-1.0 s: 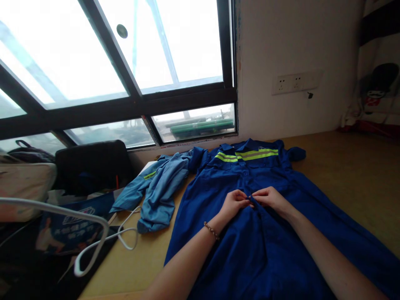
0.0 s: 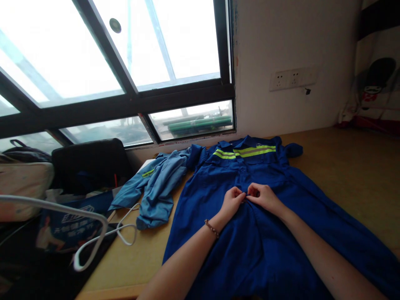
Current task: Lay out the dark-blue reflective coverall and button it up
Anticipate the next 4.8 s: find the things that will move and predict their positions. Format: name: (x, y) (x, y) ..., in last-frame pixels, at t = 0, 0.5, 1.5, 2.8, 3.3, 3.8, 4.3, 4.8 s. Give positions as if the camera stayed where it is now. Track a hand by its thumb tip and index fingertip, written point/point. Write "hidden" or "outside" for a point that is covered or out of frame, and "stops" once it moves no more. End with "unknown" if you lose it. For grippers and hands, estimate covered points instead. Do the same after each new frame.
dark-blue reflective coverall: (253, 211) (253, 211) (255, 198) (251, 193) (256, 192) stops
left hand: (246, 194)/(243, 196) (246, 193)/(241, 194) (245, 184)/(247, 174) (244, 196)/(248, 194) (243, 202)/(249, 202) (258, 219)/(255, 212) (258, 211)/(254, 209) (255, 211)/(250, 185)
right hand: (248, 197)/(249, 197) (246, 196)/(252, 200) (249, 167)/(253, 176) (256, 204)/(259, 197) (266, 188)/(269, 190) (262, 185)/(262, 185) (262, 189)/(264, 193) (261, 198)/(257, 196)

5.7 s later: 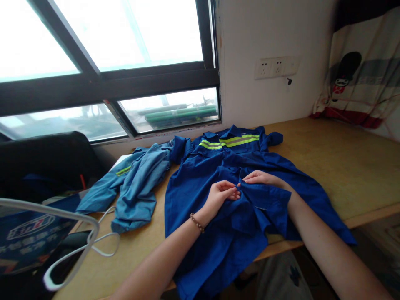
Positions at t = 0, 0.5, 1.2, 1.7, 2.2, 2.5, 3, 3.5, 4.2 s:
dark-blue reflective coverall: (242, 183) (242, 187) (238, 192) (239, 195) (238, 193) (235, 184) (239, 168) (240, 168) (236, 168)
left hand: (238, 189)/(237, 189) (236, 187)/(236, 188) (235, 188)/(235, 188) (233, 183)/(230, 187) (237, 191)/(231, 185) (230, 180)/(227, 169) (227, 171)/(224, 163) (226, 172)/(225, 163) (224, 174)/(218, 176)
right hand: (246, 184)/(239, 186) (243, 183)/(239, 183) (236, 189)/(237, 190) (233, 188)/(236, 187) (234, 181)/(240, 186) (228, 168)/(233, 174) (228, 194)/(225, 185) (234, 186)/(231, 186) (241, 168)/(237, 172)

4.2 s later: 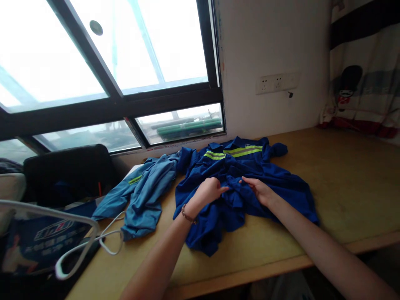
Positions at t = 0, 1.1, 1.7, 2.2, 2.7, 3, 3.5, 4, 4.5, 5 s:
left hand: (225, 185)/(220, 187) (228, 174)/(230, 182) (235, 195)/(234, 192) (230, 198)/(230, 197) (233, 186)/(231, 188) (236, 185)/(233, 187) (235, 187)/(232, 190) (236, 190)/(233, 193) (236, 190)/(233, 191) (231, 191)/(226, 190)
right hand: (242, 179)/(238, 183) (233, 195)/(230, 190) (235, 187)/(235, 190) (235, 188)/(236, 192) (233, 192)/(233, 193) (243, 178)/(236, 183) (238, 186)/(236, 186) (236, 190)/(235, 191) (235, 193)/(237, 194) (233, 192)/(235, 190)

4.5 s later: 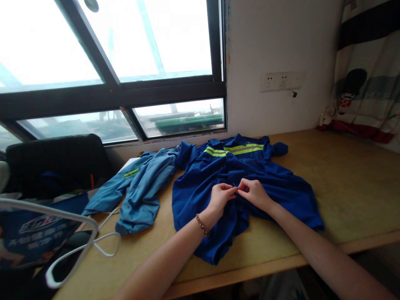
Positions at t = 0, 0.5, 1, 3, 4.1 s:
dark-blue reflective coverall: (242, 175) (241, 174) (241, 176) (257, 214) (244, 203)
left hand: (239, 188)/(235, 189) (233, 189)/(228, 187) (239, 192)/(230, 187) (188, 218)/(186, 210) unknown
right hand: (237, 190)/(239, 192) (236, 190)/(238, 187) (239, 185)/(243, 191) (339, 186)/(325, 184) (282, 161)/(288, 160)

